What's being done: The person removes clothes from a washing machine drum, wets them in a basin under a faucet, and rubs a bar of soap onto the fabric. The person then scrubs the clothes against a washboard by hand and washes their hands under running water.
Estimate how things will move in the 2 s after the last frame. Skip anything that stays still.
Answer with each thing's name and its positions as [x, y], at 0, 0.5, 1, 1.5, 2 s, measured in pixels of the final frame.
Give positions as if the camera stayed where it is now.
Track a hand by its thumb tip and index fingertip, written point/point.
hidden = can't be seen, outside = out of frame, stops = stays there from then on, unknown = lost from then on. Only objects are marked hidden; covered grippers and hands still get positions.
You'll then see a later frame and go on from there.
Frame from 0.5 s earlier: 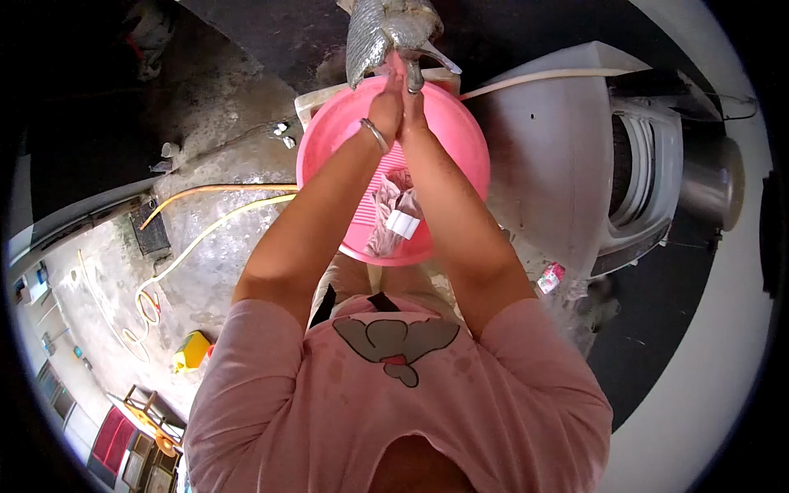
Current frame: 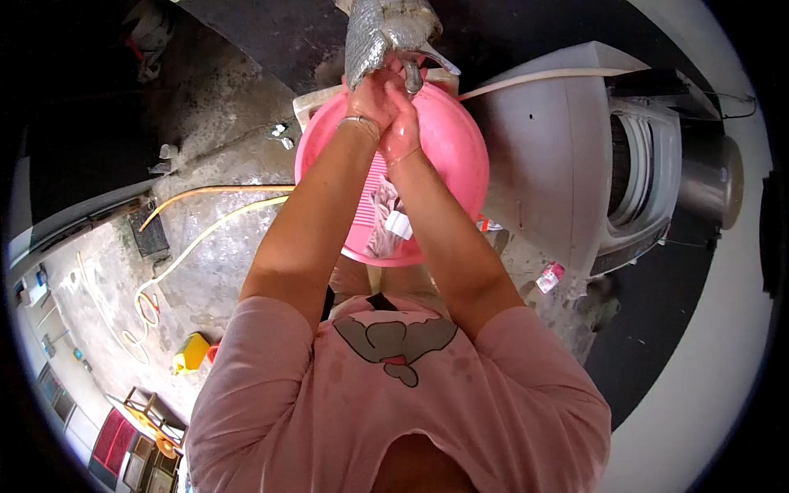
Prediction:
left hand: [379, 56]/[396, 52] [414, 93]/[415, 72] [404, 91]/[401, 85] [421, 94]/[418, 97] [397, 85]/[392, 79]
right hand: [392, 80]/[371, 71] [439, 72]/[398, 55] [417, 79]/[396, 73] [413, 77]/[405, 83] [400, 76]/[388, 83]

